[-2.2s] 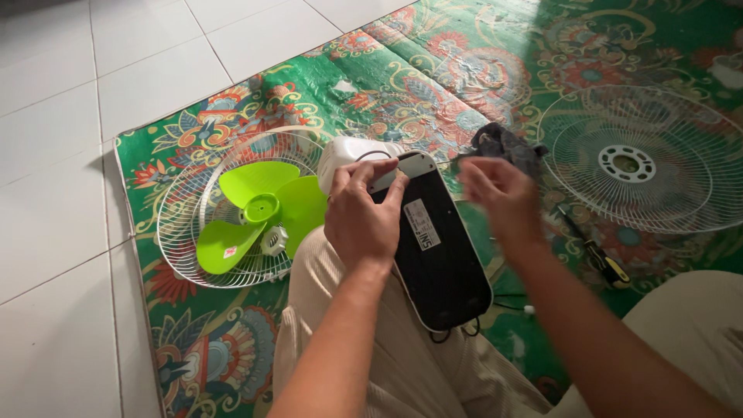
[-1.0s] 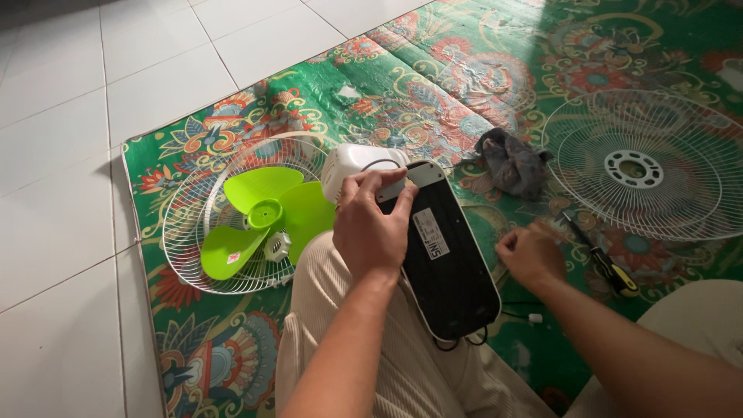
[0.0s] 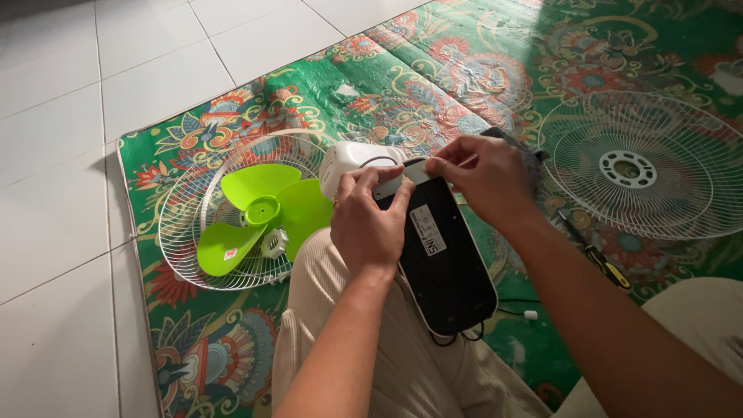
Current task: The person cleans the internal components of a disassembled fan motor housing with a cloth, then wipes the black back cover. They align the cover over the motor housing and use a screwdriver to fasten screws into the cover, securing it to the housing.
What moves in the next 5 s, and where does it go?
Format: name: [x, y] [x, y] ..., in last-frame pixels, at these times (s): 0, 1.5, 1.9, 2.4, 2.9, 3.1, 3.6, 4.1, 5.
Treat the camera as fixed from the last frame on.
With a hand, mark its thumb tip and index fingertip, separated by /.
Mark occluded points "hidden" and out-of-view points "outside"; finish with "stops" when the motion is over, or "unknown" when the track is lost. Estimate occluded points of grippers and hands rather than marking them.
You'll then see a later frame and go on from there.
black and yellow screwdriver: [596, 254] [589, 245] [587, 253] [577, 174] [535, 134] [519, 141] [511, 140] [517, 139] [512, 146]
left hand: [410, 184]/[395, 172] [409, 179]/[395, 169] [411, 180]/[396, 168] [413, 180]/[399, 169] [412, 179]/[398, 166] [412, 181]/[398, 167] [413, 180]/[399, 166] [407, 183]/[421, 157] [420, 188]/[436, 162]
right hand: [429, 163]/[440, 161] [582, 271]/[607, 251] [577, 277]/[600, 257] [577, 178]/[588, 165] [531, 138]/[555, 111] [514, 148]/[535, 120] [511, 145]/[530, 122] [534, 126]/[544, 118] [492, 149]/[530, 134]

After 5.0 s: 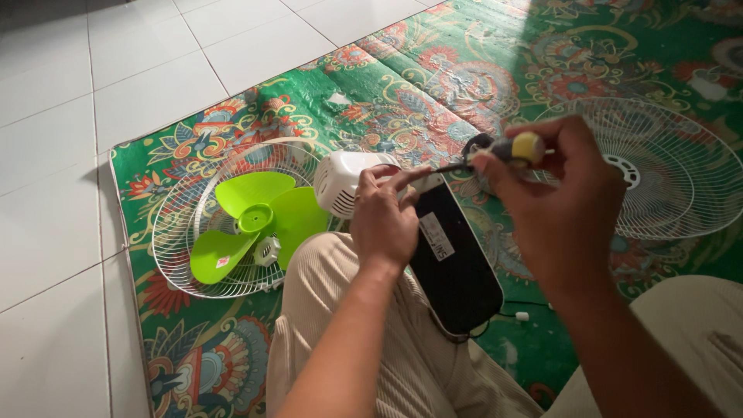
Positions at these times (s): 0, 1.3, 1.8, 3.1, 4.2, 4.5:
white fan motor housing with black back cover: [437, 239] [466, 255] [460, 255] [459, 256] [444, 265] [456, 257]
black and yellow screwdriver: [490, 156] [530, 226] [554, 226] [511, 266] [462, 216] [484, 211]
left hand: [411, 194]/[426, 170] [453, 223]/[454, 195] [452, 224]/[447, 199] [443, 227]/[443, 219] stops
right hand: [478, 156]/[513, 142] [534, 224]/[552, 231] [571, 222]/[581, 232] [535, 265]/[528, 270] [440, 222]/[460, 225] [463, 213]/[467, 217]

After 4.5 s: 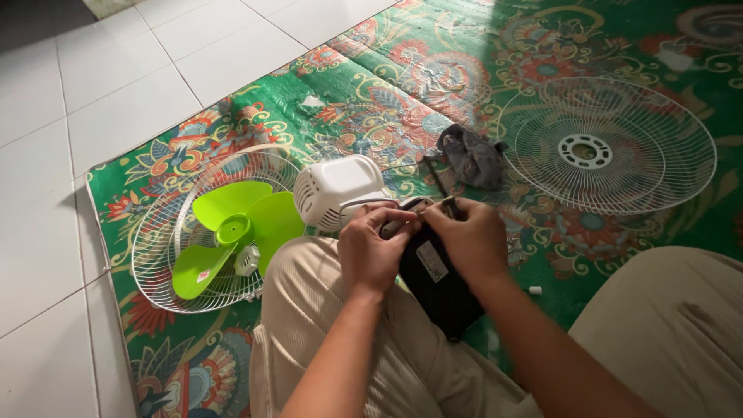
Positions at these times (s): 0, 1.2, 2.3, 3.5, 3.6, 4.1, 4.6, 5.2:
black and yellow screwdriver: [449, 206] [455, 198] [458, 192] [493, 221] stops
right hand: [429, 209]/[435, 213] [430, 205]/[431, 205] [436, 201]/[442, 198] [487, 235]/[493, 212] [488, 234]/[496, 212] [491, 232]/[499, 212] [488, 229]/[497, 212] [494, 232]/[509, 224]

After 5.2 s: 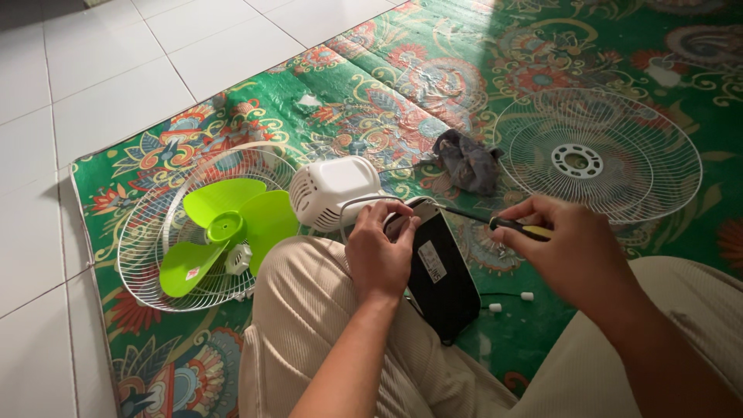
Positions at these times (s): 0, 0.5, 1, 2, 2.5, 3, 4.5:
black and yellow screwdriver: [497, 223] [491, 221] [491, 213] [486, 213] [489, 211] [485, 214] [486, 226]
right hand: [494, 236]/[508, 228] [480, 224]/[499, 224] [491, 234]/[510, 218] [479, 208]/[505, 232] [486, 225]/[504, 214] [477, 209]/[502, 240] [475, 219]/[500, 244]

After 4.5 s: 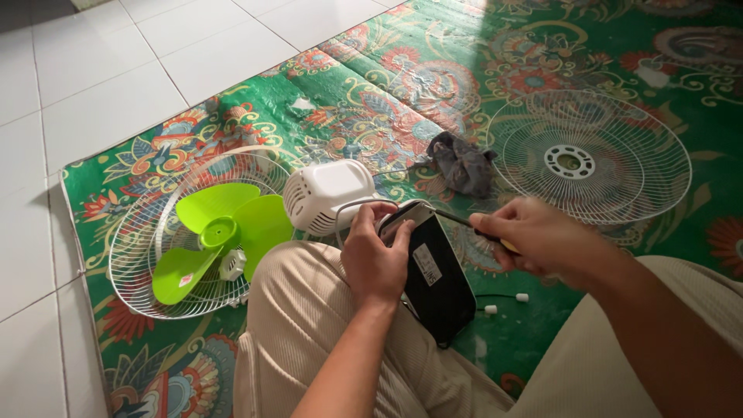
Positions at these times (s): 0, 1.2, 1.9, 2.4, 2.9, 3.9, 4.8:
black and yellow screwdriver: [481, 230] [481, 220] [474, 218] [477, 216] [478, 217] [471, 217] [471, 210]
right hand: [470, 224]/[495, 249] [469, 217]/[486, 240] [468, 230]/[498, 227] [473, 219]/[494, 229] [469, 229]/[489, 212] [457, 221]/[484, 218] [471, 230]/[479, 208]

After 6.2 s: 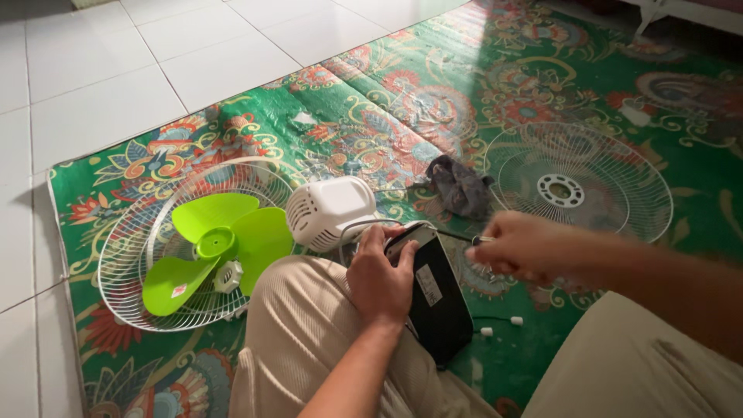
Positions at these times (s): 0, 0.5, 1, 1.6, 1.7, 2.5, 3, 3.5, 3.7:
black and yellow screwdriver: [477, 242] [472, 235] [479, 237] [469, 237] [468, 238] [559, 264] [522, 288] stops
left hand: [414, 241]/[396, 232] [414, 240]/[396, 232] [414, 238]/[396, 229] [412, 240]/[394, 232] [411, 240]/[394, 233] [415, 240]/[397, 233] [418, 250]/[404, 233] [416, 256]/[397, 228] [416, 258]/[398, 226]
right hand: [470, 249]/[490, 252] [466, 242]/[485, 240] [474, 228]/[479, 250] [477, 253]/[480, 242] [465, 249]/[473, 247] [544, 254]/[547, 265] [520, 293]/[523, 288] [514, 291]/[519, 285] [517, 287]/[519, 282]

